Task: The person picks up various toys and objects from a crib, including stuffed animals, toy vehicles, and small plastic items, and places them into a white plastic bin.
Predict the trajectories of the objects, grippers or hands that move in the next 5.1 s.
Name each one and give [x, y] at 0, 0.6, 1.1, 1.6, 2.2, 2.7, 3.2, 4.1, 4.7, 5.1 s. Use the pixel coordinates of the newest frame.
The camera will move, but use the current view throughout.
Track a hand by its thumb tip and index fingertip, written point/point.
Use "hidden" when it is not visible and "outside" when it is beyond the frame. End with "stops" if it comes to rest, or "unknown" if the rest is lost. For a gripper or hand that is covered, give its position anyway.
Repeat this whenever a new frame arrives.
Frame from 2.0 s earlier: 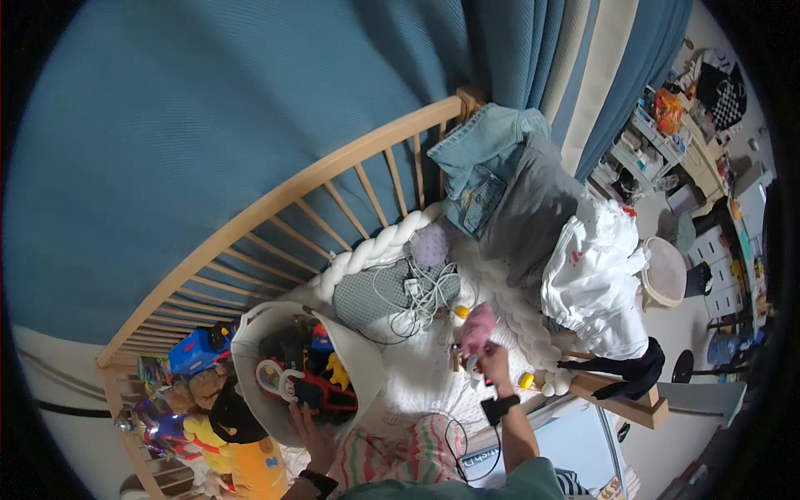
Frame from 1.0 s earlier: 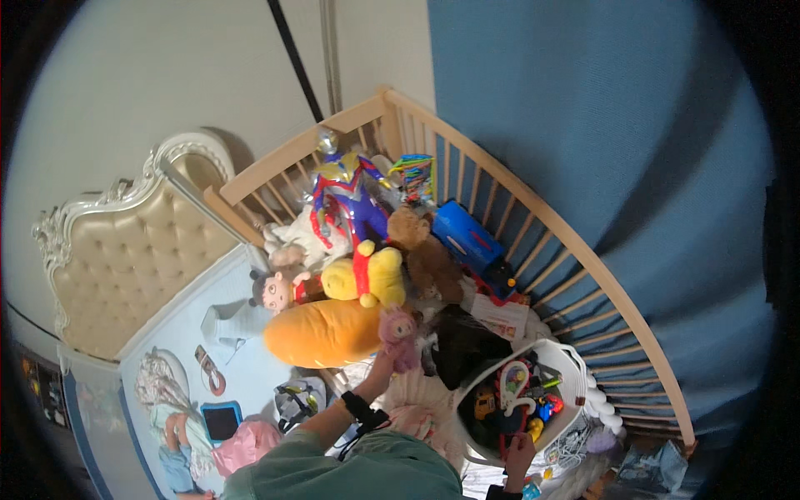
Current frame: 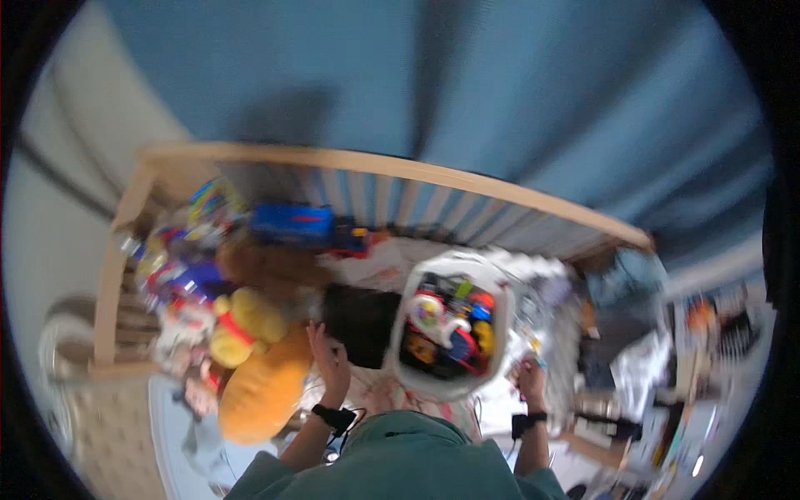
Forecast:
white plastic toy bin: [451, 326] [430, 321] [432, 325] [434, 323] [435, 324] [423, 323] [412, 317] [427, 319] [454, 326] [448, 323]
purple and brown toy with orange tip: [515, 370] [515, 370] [515, 370] [515, 370] [515, 370] [515, 370] [515, 370] [511, 375] [525, 370] [542, 383]
small pink and blue toy: hidden hidden [502, 357] [504, 297] hidden hidden [477, 307] [487, 394] [489, 392] [512, 415]
white and teal bunny toy: [530, 376] [530, 376] [530, 376] [530, 376] [530, 376] [530, 376] [530, 376] [530, 373] [535, 357] [535, 357]
tangled white cable: [528, 317] [528, 317] [528, 317] [540, 291] [526, 293] [530, 285] [533, 296] [525, 309] stops
left hand: [340, 346]/[322, 325] [412, 366]/[419, 347] [419, 369]/[426, 348] [412, 374]/[410, 362] [419, 379]/[425, 362] [410, 384]/[418, 368] [413, 395]/[418, 379] [440, 385]/[450, 372] [483, 378]/[489, 366] [524, 381]/[518, 378]
right hand: [519, 362]/[518, 360] [512, 410]/[510, 411] [519, 342]/[519, 340] [525, 281]/[523, 286] [492, 311]/[513, 297] [493, 293]/[516, 281] [486, 290]/[511, 288] [507, 383]/[516, 388] [500, 366]/[494, 367] [516, 393]/[511, 386]

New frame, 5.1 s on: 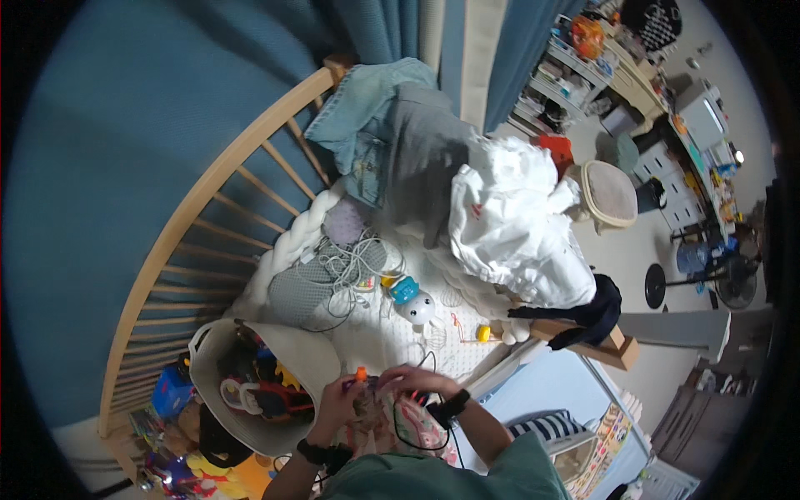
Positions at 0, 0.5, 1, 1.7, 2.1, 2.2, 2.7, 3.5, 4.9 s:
purple and brown toy with orange tip: [360, 390] [324, 416] [289, 449] [219, 495] [231, 489] [233, 492] [227, 484] [238, 489] [244, 464]
yellow toy mallet: [482, 332] [474, 341] [423, 341] [281, 405] [282, 407] [281, 405] [272, 404] [240, 442] [362, 387]
small pink and blue toy: [418, 397] [426, 385] [436, 372] hidden hidden hidden [301, 432] hidden [377, 429]
thin dark stick: hidden hidden [421, 376] [300, 442] [301, 440] [301, 438] hidden hidden [355, 425]
small pale wooden stick: hidden hidden hidden hidden hidden hidden hidden [225, 442] [268, 410]
left hand: [364, 381]/[363, 378] [320, 417]/[320, 412] [313, 418]/[314, 413] [262, 456]/[266, 450] [269, 455]/[274, 447] [270, 457]/[274, 448] [255, 452]/[251, 442] [263, 472]/[259, 463] [293, 430]/[290, 422]
right hand: [397, 376]/[390, 369] [473, 344]/[477, 342] [407, 347]/[407, 350] [269, 423]/[277, 414] [269, 421]/[278, 415] [271, 420]/[278, 415] [274, 421]/[273, 416] [241, 452]/[228, 439] [341, 398]/[347, 397]

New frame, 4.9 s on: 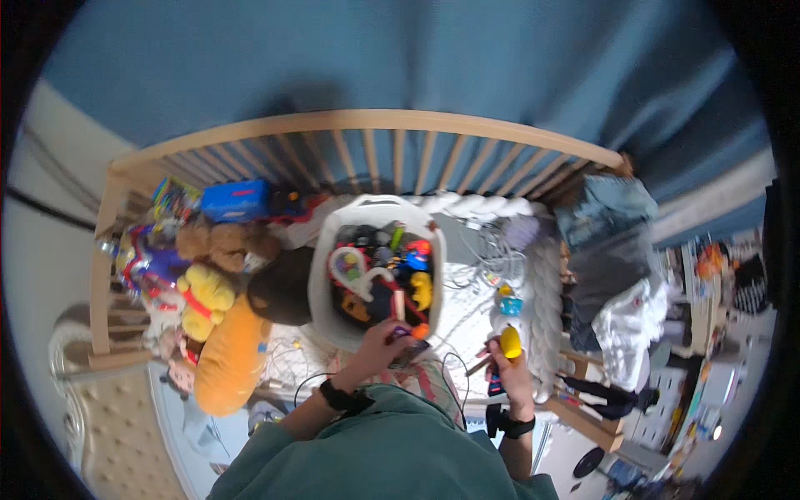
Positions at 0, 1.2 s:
purple and brown toy with orange tip: [410, 344] [354, 333]
yellow toy mallet: [510, 343] [446, 339]
small pink and blue toy: [495, 379] [432, 396]
thin dark stick: [478, 366] [415, 384]
small pale wooden stick: [400, 306] [355, 293]
left hand: [413, 338]/[410, 330] [361, 322]/[361, 322]
right hand: [493, 340]/[488, 342] [438, 355]/[437, 355]

